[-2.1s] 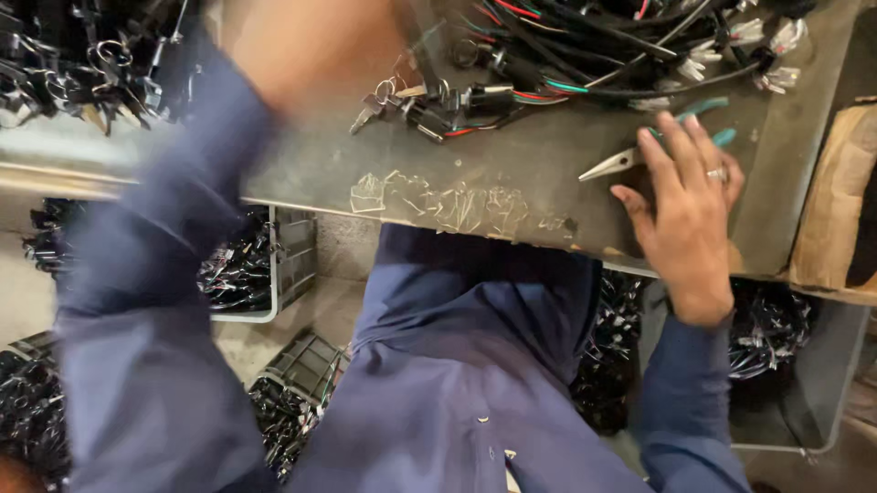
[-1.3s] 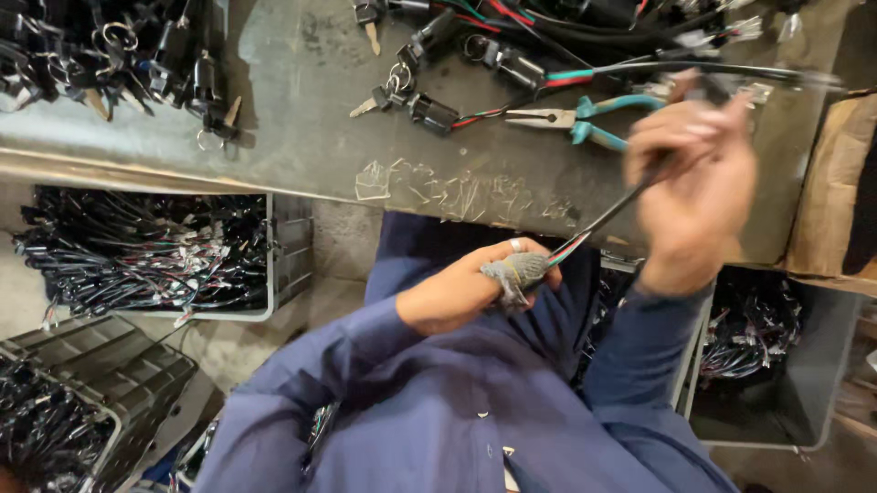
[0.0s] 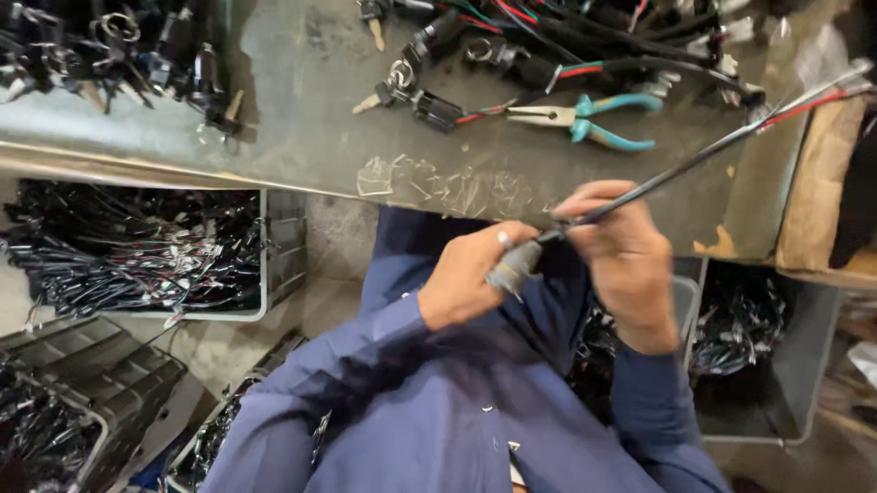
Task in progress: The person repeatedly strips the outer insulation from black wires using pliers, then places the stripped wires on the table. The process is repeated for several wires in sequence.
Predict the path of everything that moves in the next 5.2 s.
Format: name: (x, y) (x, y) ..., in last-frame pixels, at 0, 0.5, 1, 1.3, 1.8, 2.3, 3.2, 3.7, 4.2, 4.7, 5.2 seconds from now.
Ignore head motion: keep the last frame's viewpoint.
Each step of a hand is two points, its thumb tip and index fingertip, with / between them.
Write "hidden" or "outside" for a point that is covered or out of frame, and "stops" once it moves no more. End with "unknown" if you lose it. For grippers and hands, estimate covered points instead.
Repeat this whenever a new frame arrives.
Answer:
teal-handled long-nose pliers: (580, 119) (580, 119) (580, 119) (580, 119) (580, 119) (573, 123) (561, 272) (541, 270) (536, 277) (520, 283) (520, 268)
black key switch with sleeved cable: (630, 196) (620, 241) (625, 238) (576, 171) (585, 230) (579, 160) (596, 241) (537, 181) (535, 182) (540, 189) (538, 198)
left hand: (521, 264)/(529, 243) (517, 282)/(533, 239) (523, 281)/(535, 244) (506, 235)/(510, 206) (540, 282)/(539, 238) (521, 227)/(515, 200) (522, 286)/(531, 241) (492, 273)/(497, 242) (486, 276)/(485, 251) (464, 274)/(469, 241) (485, 291)/(486, 251)
right hand: (569, 230)/(563, 212) (540, 255)/(553, 244) (533, 240)/(534, 241) (536, 268)/(532, 233) (542, 287)/(543, 265) (571, 177)/(599, 130) (559, 273)/(553, 249) (554, 293)/(547, 254) (545, 290)/(537, 265) (517, 305)/(520, 274) (511, 282)/(514, 264)

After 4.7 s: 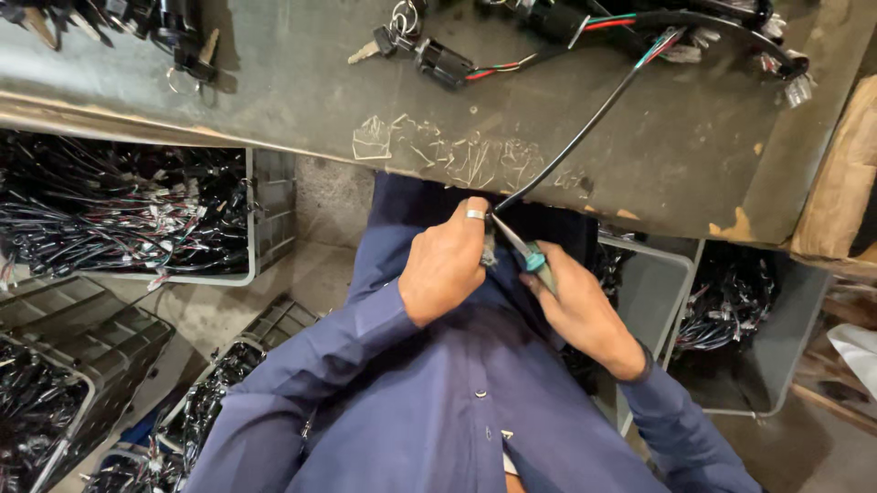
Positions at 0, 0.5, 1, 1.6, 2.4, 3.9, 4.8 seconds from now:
teal-handled long-nose pliers: (532, 256) (533, 241) (586, 171) (643, 125) (643, 125) (643, 125) (665, 189)
black key switch with sleeved cable: (614, 21) (614, 21) (611, 29) (661, 182) (635, 193) (634, 200) (598, 128)
left hand: (471, 244)/(479, 209) (498, 266)/(500, 222) (464, 75)/(516, 18) (580, 238)/(585, 221) (541, 262)/(549, 247) (526, 234)/(536, 188) (497, 201)/(504, 196)
right hand: (526, 278)/(532, 246) (522, 254)/(527, 236) (593, 201)/(611, 155) outside/(863, 25) (619, 226)/(588, 206) (524, 267)/(527, 229) (622, 198)/(658, 180)

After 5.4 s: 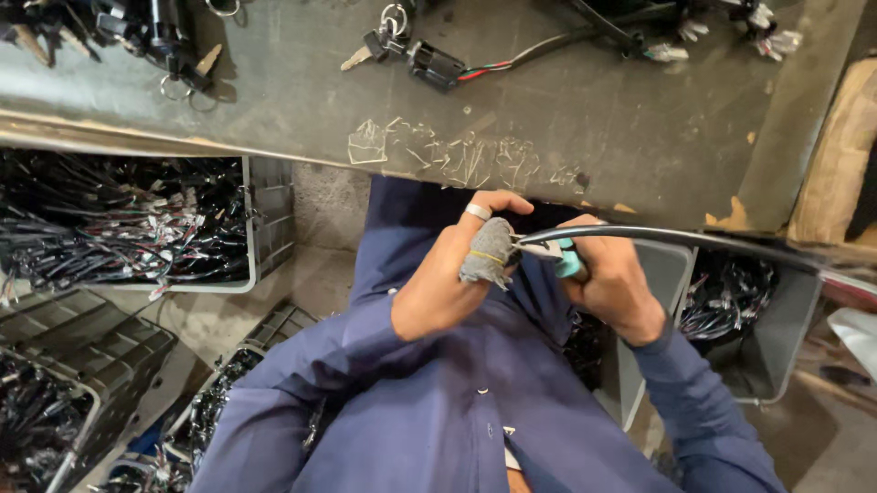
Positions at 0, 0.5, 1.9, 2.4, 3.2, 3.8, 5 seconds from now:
teal-handled long-nose pliers: (566, 257) (546, 236) (545, 265) (611, 223) (729, 82) stops
black key switch with sleeved cable: (610, 230) (566, 159) (602, 223) (252, 91) hidden hidden hidden
black key switch with sleeved cable: (500, 66) (500, 66) (500, 66) (500, 66) (626, 194) (708, 236) (658, 211)
left hand: (515, 261)/(527, 210) (505, 232)/(502, 212) (519, 278)/(534, 248) (295, 139)/(233, 67) (532, 258)/(545, 244) (636, 291)/(667, 254) (519, 254)/(551, 208)
right hand: (563, 262)/(554, 232) (561, 255)/(551, 218) (522, 260)/(511, 238) (587, 221)/(607, 196) outside/(841, 52) (741, 194)/(707, 201) (553, 228)/(561, 218)

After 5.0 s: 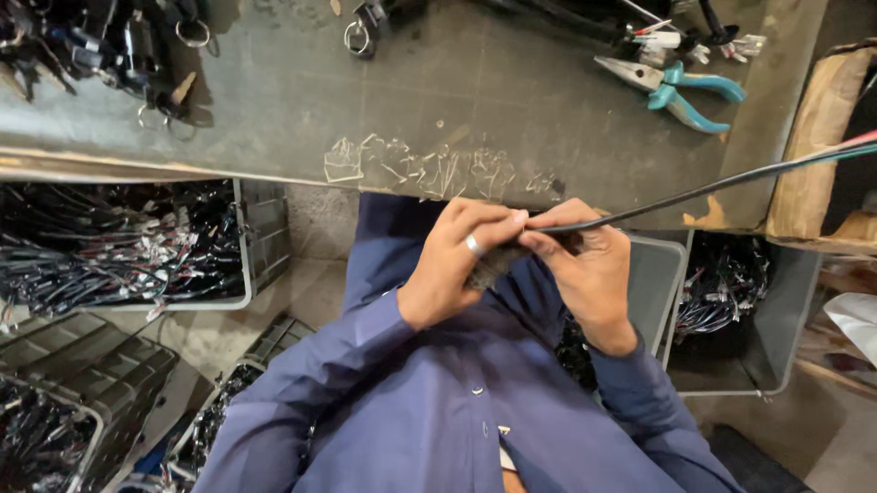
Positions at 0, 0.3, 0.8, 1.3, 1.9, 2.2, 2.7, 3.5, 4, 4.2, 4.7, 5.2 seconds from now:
teal-handled long-nose pliers: (666, 88) (666, 88) (666, 88) (666, 88) (666, 88) (686, 206) (561, 262) (527, 261) (521, 263) (516, 264) (515, 266) (512, 270)
black key switch with sleeved cable: (630, 214) (614, 214) (580, 171) (583, 176) (583, 167) (565, 137) (606, 222) (510, 157) (521, 154) (527, 152) (526, 153) (521, 148)
left hand: (500, 263)/(523, 218) (492, 276)/(524, 220) (506, 240)/(501, 197) (521, 242)/(523, 193) (515, 228)/(512, 215) (494, 200)/(493, 189) (516, 269)/(527, 223) (486, 255)/(483, 243) (457, 268)/(460, 232) (459, 253)/(458, 224) (457, 266)/(462, 213) (456, 262)/(460, 215)
right hand: (531, 235)/(539, 225) (526, 240)/(531, 237) (527, 246)/(513, 210) (517, 267)/(514, 232) (618, 156)/(660, 128) (659, 219)/(672, 212) (560, 265)/(560, 232) (541, 284)/(528, 248) (532, 275)/(525, 252) (525, 273)/(525, 252) (517, 276)/(516, 252) (511, 295)/(509, 261)

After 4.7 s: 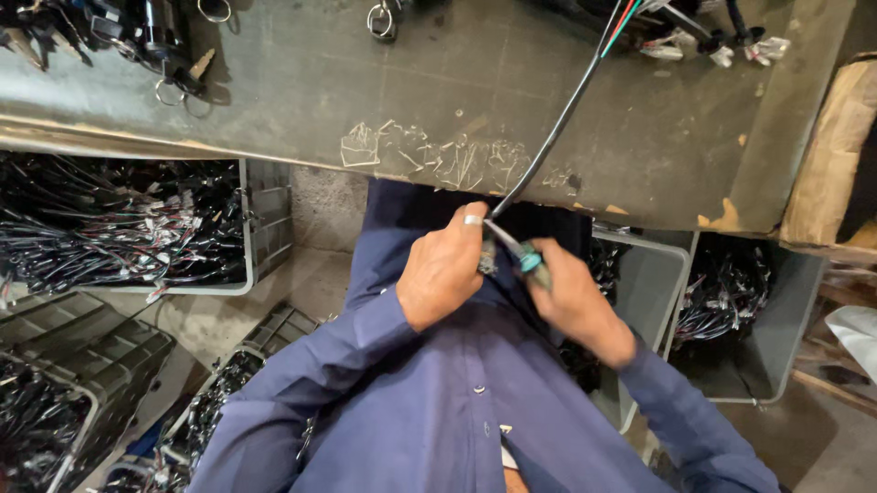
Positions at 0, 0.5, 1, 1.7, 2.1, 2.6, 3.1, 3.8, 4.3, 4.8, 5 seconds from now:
teal-handled long-nose pliers: (529, 260) (526, 265) (539, 272) (529, 264) (596, 137) (718, 92) stops
black key switch with sleeved cable: (548, 145) (543, 140) (572, 183) (521, 130) hidden hidden hidden hidden hidden hidden hidden
black key switch with sleeved cable: hidden hidden hidden hidden outside (679, 127) (677, 245) (655, 191) (622, 232) (656, 225) (638, 196)
left hand: (470, 258)/(479, 204) (469, 253)/(477, 206) (531, 293)/(549, 242) (484, 243)/(482, 198) outside (576, 249)/(580, 224) (579, 284)/(594, 263) (543, 255)/(555, 207) (542, 259)/(553, 218) (540, 274)/(569, 227) (538, 236)/(532, 192)
right hand: (529, 271)/(528, 247) (522, 290)/(521, 256) (511, 277)/(514, 247) (528, 286)/(529, 261) (587, 180)/(621, 128) (804, 92)/(725, 89) outside/(818, 229) (578, 232)/(581, 217) (562, 246)/(581, 228) (552, 245)/(580, 197) (567, 259)/(566, 216)

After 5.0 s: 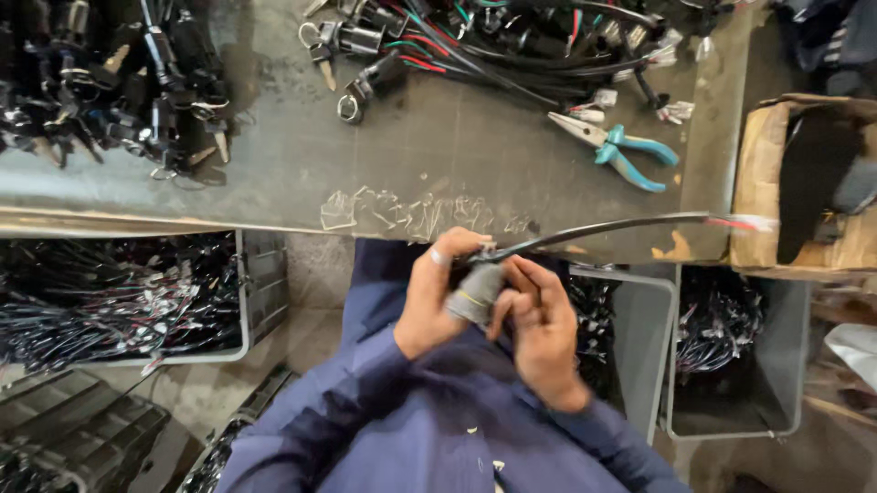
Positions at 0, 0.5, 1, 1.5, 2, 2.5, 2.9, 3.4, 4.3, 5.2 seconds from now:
teal-handled long-nose pliers: (610, 145) (610, 145) (610, 145) (634, 246) (545, 297) (510, 289) (502, 297) (493, 299) (493, 305) (557, 184)
black key switch with sleeved cable: (575, 234) (557, 238) (597, 261) (528, 189) (570, 281) (497, 208) (502, 210) (518, 237) (509, 255) hidden
left hand: (496, 278)/(484, 239) (497, 283)/(508, 242) (534, 278)/(530, 240) (473, 231)/(477, 230) (511, 308)/(518, 263) (472, 295)/(468, 271) (462, 291)/(457, 279) (437, 279)/(434, 262) (457, 308)/(458, 271) (444, 26)/(445, 21)
right hand: (523, 297)/(519, 257) (499, 307)/(497, 275) (520, 283)/(518, 270) (593, 260)/(619, 253) (546, 296)/(538, 272) (529, 312)/(515, 274) (526, 316)/(502, 281) (496, 308)/(503, 297) (486, 309)/(483, 290) (572, 225)/(576, 195)

